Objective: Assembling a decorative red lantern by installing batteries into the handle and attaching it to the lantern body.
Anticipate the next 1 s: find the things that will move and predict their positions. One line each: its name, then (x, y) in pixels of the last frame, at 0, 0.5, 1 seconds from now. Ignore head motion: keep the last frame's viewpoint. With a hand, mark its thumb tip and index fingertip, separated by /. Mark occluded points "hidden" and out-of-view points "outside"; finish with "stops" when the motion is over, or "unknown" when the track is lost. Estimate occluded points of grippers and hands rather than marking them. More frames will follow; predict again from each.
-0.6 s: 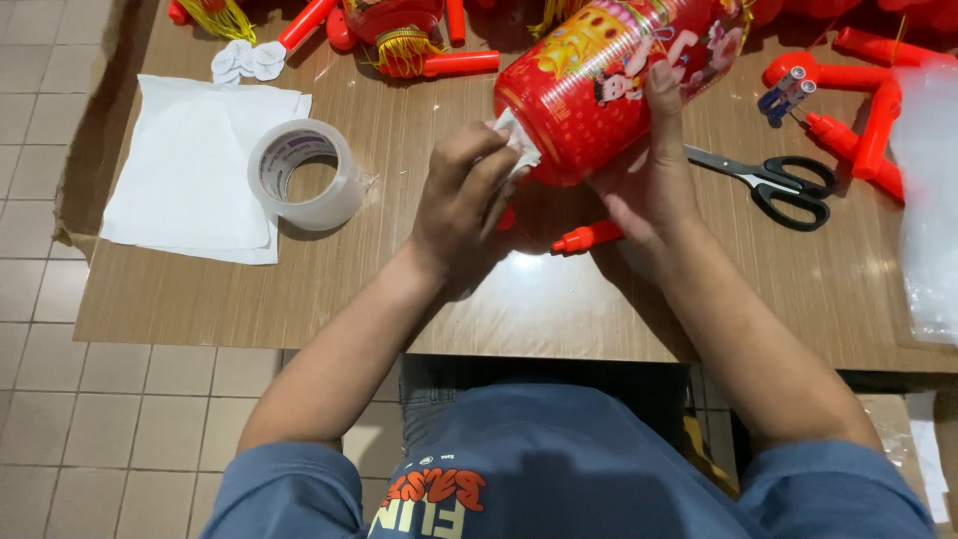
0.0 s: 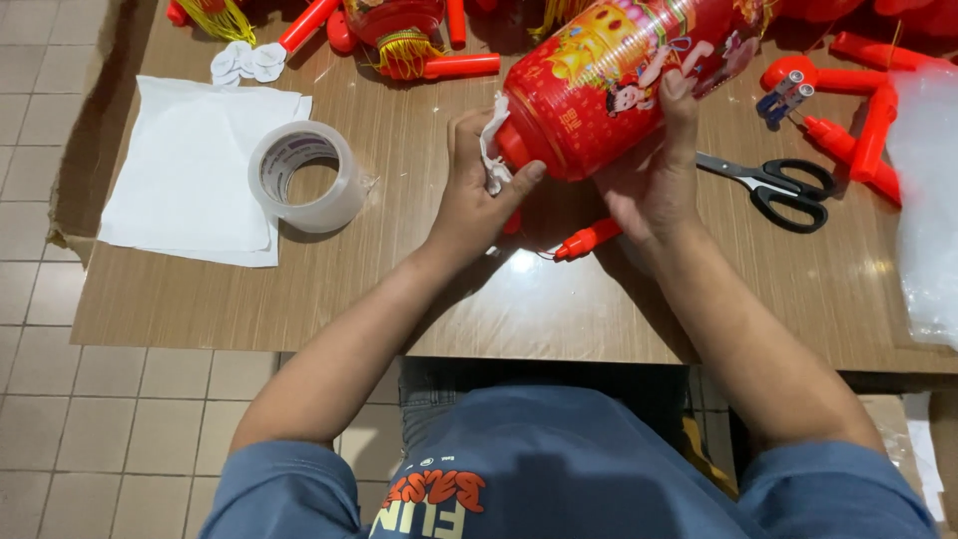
crumpled white tissue: (493, 147) (549, 176) (524, 155)
left hand: (537, 166)/(504, 117) (550, 171)/(560, 182) (523, 183)/(523, 158)

